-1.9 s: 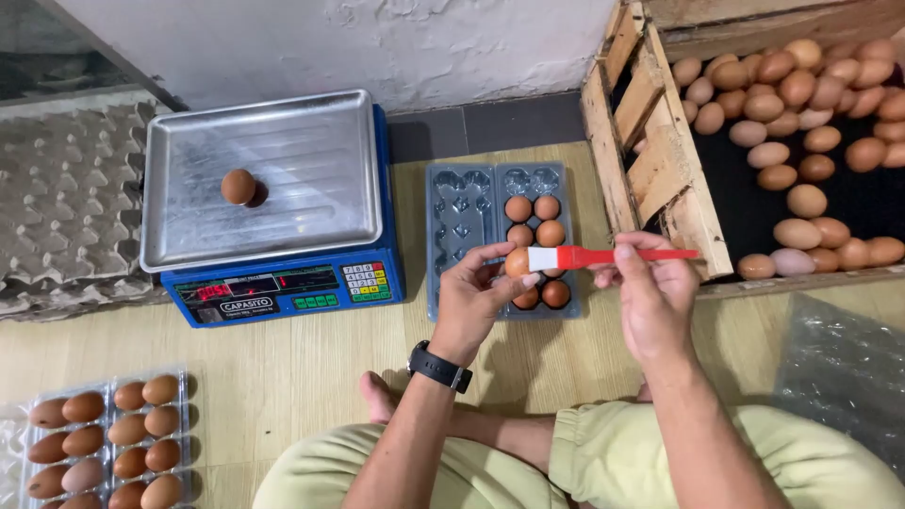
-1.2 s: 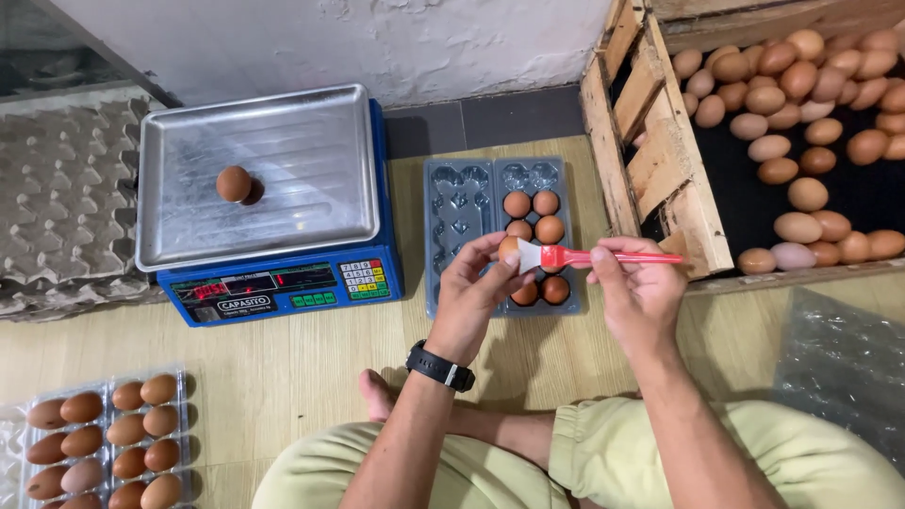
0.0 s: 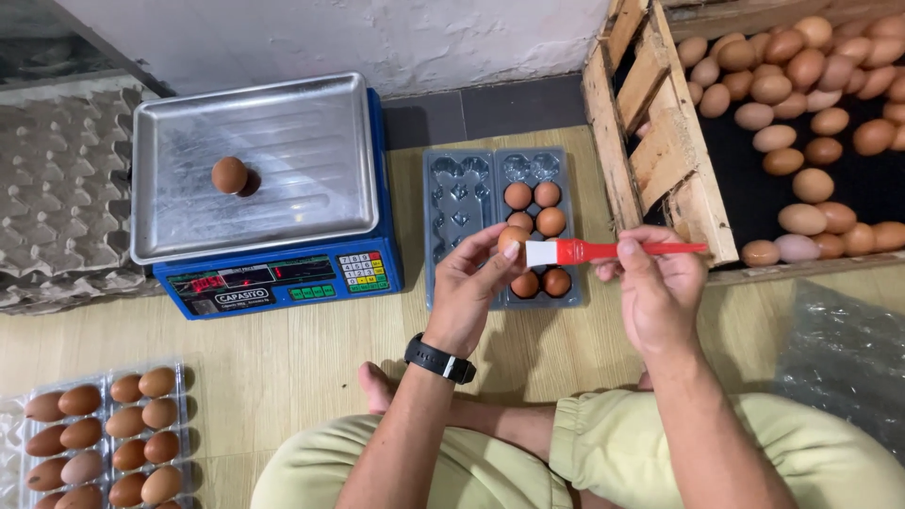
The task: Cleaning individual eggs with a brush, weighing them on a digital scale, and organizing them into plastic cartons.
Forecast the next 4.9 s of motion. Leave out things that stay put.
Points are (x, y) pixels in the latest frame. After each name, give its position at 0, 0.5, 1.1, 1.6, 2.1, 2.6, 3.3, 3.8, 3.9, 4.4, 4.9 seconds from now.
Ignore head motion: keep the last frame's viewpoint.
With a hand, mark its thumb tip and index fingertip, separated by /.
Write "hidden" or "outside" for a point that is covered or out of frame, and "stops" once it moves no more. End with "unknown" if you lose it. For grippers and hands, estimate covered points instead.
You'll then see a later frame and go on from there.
brown egg: (513, 245) (515, 243) (518, 247) (520, 254) (515, 249) (520, 261) (521, 257) (525, 259) (529, 259) (549, 163) (550, 164)
left hand: (512, 247)/(507, 226) (508, 244)/(509, 225) (517, 251)/(508, 226) (541, 271)/(514, 230) (532, 262)/(509, 225) (547, 277)/(519, 239) (547, 273)/(519, 234) (526, 256)/(523, 238) (531, 260)/(521, 238) (561, 172)/(546, 149) (543, 170)/(545, 162)
right hand: (622, 241)/(622, 233) (609, 237)/(613, 230) (611, 239)/(613, 233) (613, 235)/(612, 230) (618, 237)/(617, 230) (605, 240)/(606, 235) (604, 242)/(605, 236) (611, 241)/(612, 235) (614, 240)/(616, 235) (600, 238)/(600, 234) (596, 232)/(593, 231)

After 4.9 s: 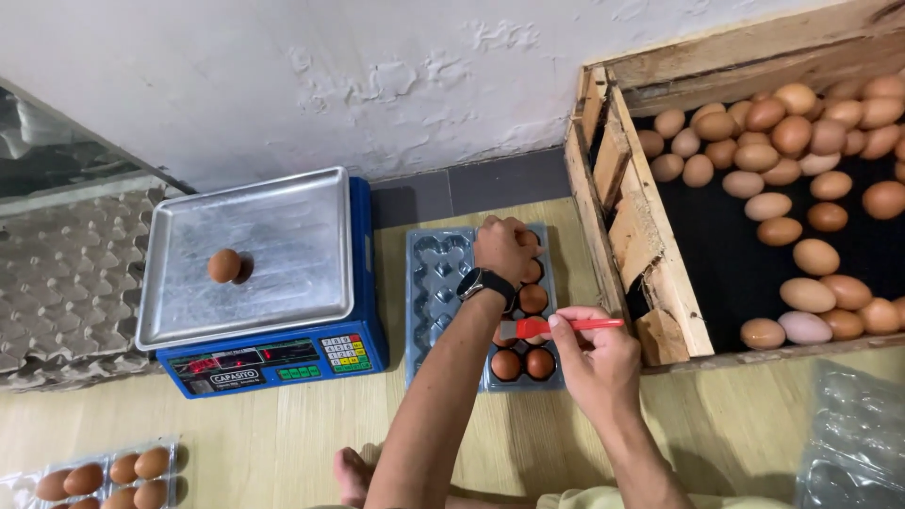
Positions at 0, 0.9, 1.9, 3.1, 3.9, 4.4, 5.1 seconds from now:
red brush with white bristles: (554, 327) (540, 335) (589, 412) (575, 410) (582, 409) (596, 399) (594, 399)
brown egg: (225, 266) (227, 257) (504, 400) (494, 393) (504, 392) (509, 398) (512, 403)
left hand: (523, 244)/(525, 237) (249, 247)/(218, 237) (493, 394)/(494, 372) (494, 388)/(494, 365) (502, 396)/(498, 371) (504, 395)/(501, 368) (505, 395)/(509, 371)
right hand: (556, 321)/(556, 318) (540, 327)/(545, 325) (593, 416)/(601, 398) (570, 411)/(577, 396) (590, 407)/(600, 391) (599, 396)/(607, 382) (595, 396)/(606, 382)

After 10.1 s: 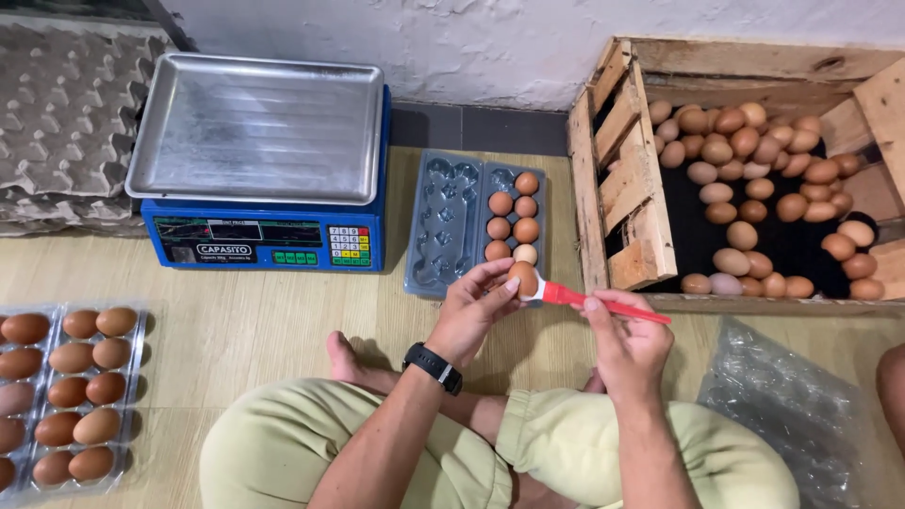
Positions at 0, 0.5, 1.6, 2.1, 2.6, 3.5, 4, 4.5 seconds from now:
left hand: (517, 280)/(513, 259) (523, 287)/(516, 262) (535, 299)/(523, 267) (534, 310)/(523, 276) (533, 310)/(522, 277) (513, 276)/(517, 265) (514, 279)/(513, 258) (522, 287)/(517, 260)
right hand: (584, 300)/(592, 291) (593, 294)/(600, 288) (601, 295)/(604, 289) (608, 297)/(613, 292) (615, 298)/(618, 291) (590, 302)/(600, 294) (597, 296)/(604, 290) (602, 297)/(607, 290)

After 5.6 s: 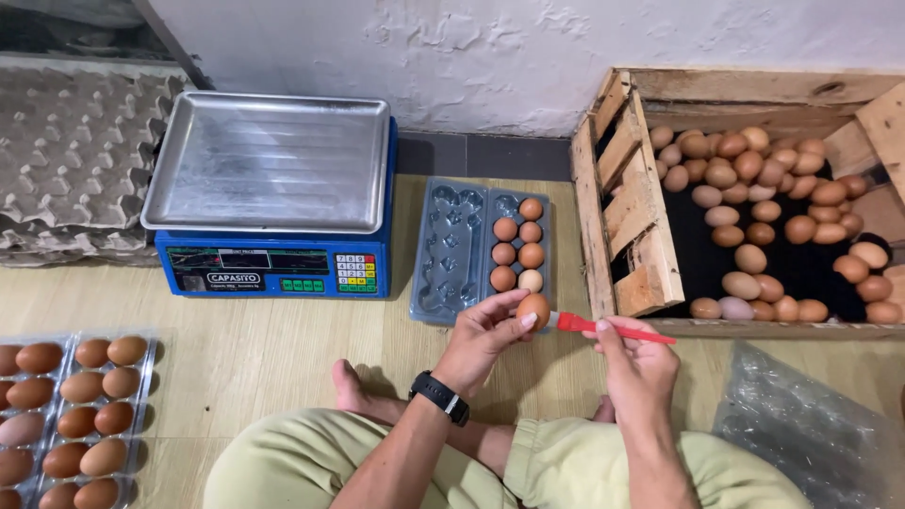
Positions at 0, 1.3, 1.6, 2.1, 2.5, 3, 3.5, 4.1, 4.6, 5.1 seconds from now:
left hand: (530, 321)/(530, 292) (537, 329)/(531, 299) (534, 327)/(528, 297) (545, 326)/(528, 294) (544, 337)/(526, 296) (539, 336)/(525, 297) (518, 302)/(527, 292) (520, 304)/(525, 293) stops

